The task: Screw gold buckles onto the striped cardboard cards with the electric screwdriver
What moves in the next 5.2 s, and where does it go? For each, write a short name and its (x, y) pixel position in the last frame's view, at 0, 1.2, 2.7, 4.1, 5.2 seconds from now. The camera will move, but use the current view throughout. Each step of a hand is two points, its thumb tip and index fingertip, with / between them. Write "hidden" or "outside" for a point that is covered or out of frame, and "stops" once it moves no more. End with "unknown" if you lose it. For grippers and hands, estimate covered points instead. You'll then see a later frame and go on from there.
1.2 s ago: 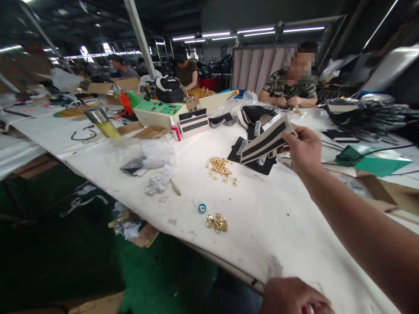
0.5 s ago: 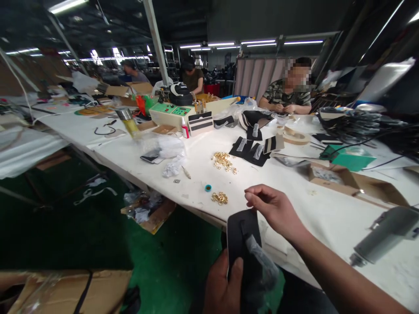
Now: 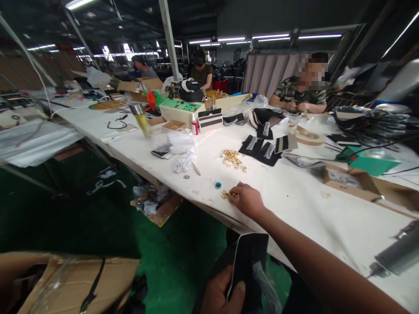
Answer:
beige and black striped card: (249, 269) (293, 258) (304, 257) (344, 301) (335, 308)
gold buckle: hidden (297, 252) (330, 266) hidden hidden
left hand: (247, 281)/(247, 267) (299, 285)/(295, 257) (312, 281)/(300, 258) (322, 267)/(322, 254) (306, 243)/(302, 226)
right hand: (231, 196)/(230, 197) (303, 256)/(297, 254) (335, 275)/(327, 269) (345, 260)/(330, 272) (319, 245)/(326, 253)

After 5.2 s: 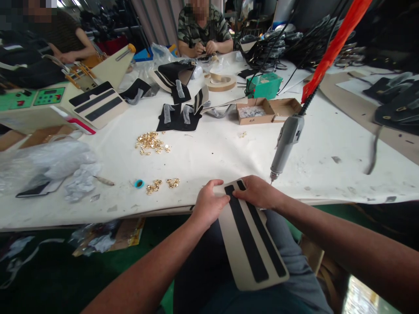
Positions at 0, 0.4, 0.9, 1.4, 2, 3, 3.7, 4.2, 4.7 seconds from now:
beige and black striped card: (251, 235) (250, 238) (242, 233) (240, 224) (238, 222) (239, 225) (239, 223) (238, 220) (239, 219)
left hand: (227, 197)/(224, 183) (227, 195)/(226, 182) (230, 198)/(231, 193) stops
right hand: (235, 193)/(240, 197) (236, 192)/(242, 196) (233, 174)/(234, 168) (238, 138)/(238, 131) (239, 140)/(238, 139) (237, 153)/(236, 152) (240, 139)/(244, 140) (242, 137)/(245, 135) (243, 133)/(247, 131)

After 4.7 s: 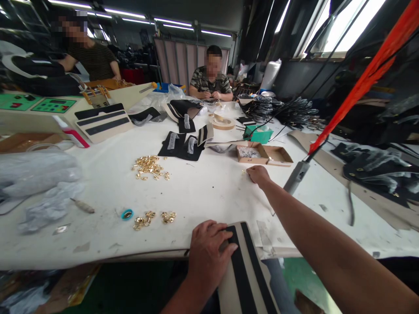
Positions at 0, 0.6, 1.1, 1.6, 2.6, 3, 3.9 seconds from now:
beige and black striped card: (244, 272) (244, 270) (244, 268) (243, 268) (246, 278) stops

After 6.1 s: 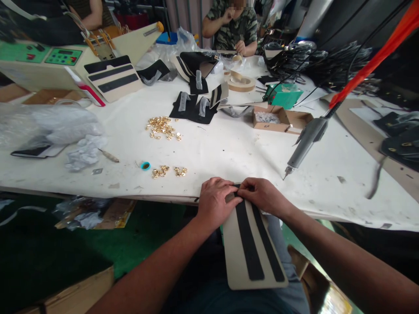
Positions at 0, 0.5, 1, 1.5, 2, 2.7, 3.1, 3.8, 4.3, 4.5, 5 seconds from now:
beige and black striped card: (251, 237) (250, 235) (251, 236) (251, 237) (251, 238) (250, 242) (250, 239) (250, 235) (248, 234) (212, 247) (189, 244)
gray electric screwdriver: (307, 144) (307, 144) (302, 153) (280, 160) (275, 160) (266, 163) (269, 165) (313, 159) (307, 156) stops
small gold cap screw: hidden (238, 193) (239, 194) hidden hidden hidden hidden (238, 194) (240, 215) hidden hidden
left hand: (240, 199)/(238, 191) (239, 198)/(239, 192) (240, 199)/(239, 192) (240, 198)/(239, 192) (241, 198)/(239, 192) (241, 197)/(238, 192) (241, 197)/(239, 192) (241, 199)/(241, 194) (223, 203)/(231, 198) (164, 243)/(204, 219) (173, 228)/(185, 221)
right hand: (239, 191)/(241, 195) (307, 156)/(331, 148) (278, 153)/(281, 160) (249, 168)/(256, 182) (243, 169)/(250, 183) (234, 176)/(241, 183) (239, 181)/(244, 182) (305, 169)/(310, 163) (258, 240)/(249, 232) (231, 257)/(230, 258) (185, 172)/(177, 172)

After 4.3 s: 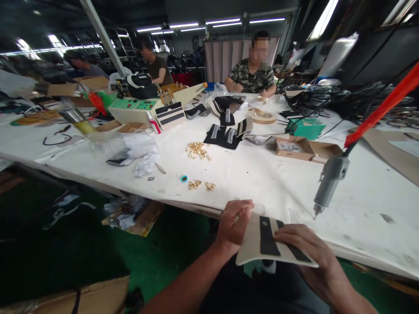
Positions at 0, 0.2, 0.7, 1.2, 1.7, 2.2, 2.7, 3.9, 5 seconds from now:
beige and black striped card: (272, 241) (242, 240) (219, 244) (217, 234) (239, 225) (257, 229) (256, 231) (276, 245) (267, 245)
gold buckle: hidden hidden hidden (225, 192) (246, 228) (262, 232) (257, 226) hidden hidden
small gold cap screw: (264, 223) hidden hidden hidden hidden hidden hidden (281, 276) (268, 269)
left hand: (250, 209)/(256, 208) (210, 224)/(234, 219) (208, 225)/(214, 225) (211, 221)/(217, 224) (239, 229)/(241, 229) (256, 244)/(264, 228) (275, 264)/(264, 231) (273, 215)/(263, 202) (259, 209)/(261, 191)
right hand: (282, 250)/(273, 240) (257, 250)/(256, 254) (215, 185)/(209, 184) (224, 192)/(225, 194) (251, 231)/(247, 229) (266, 234)/(262, 234) (265, 239)/(261, 227) (280, 216)/(273, 220) (269, 208)/(271, 212)

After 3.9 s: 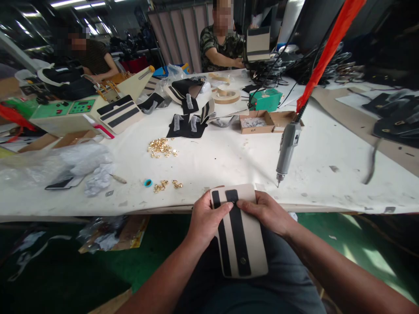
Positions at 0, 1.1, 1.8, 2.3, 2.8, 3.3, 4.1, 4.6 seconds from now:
small gold cap screw: (243, 261) (237, 254) (236, 255) (236, 256) (238, 256) stops
left hand: (233, 203)/(225, 190) (227, 197)/(226, 179) (230, 200)/(231, 193) (232, 202)/(231, 193) stops
right hand: (238, 202)/(236, 206) (235, 193)/(238, 196) (241, 160)/(241, 157) (241, 162)/(240, 163) (238, 164)/(239, 168) (233, 196)/(233, 199) (258, 178)/(264, 177) (269, 151)/(275, 155)

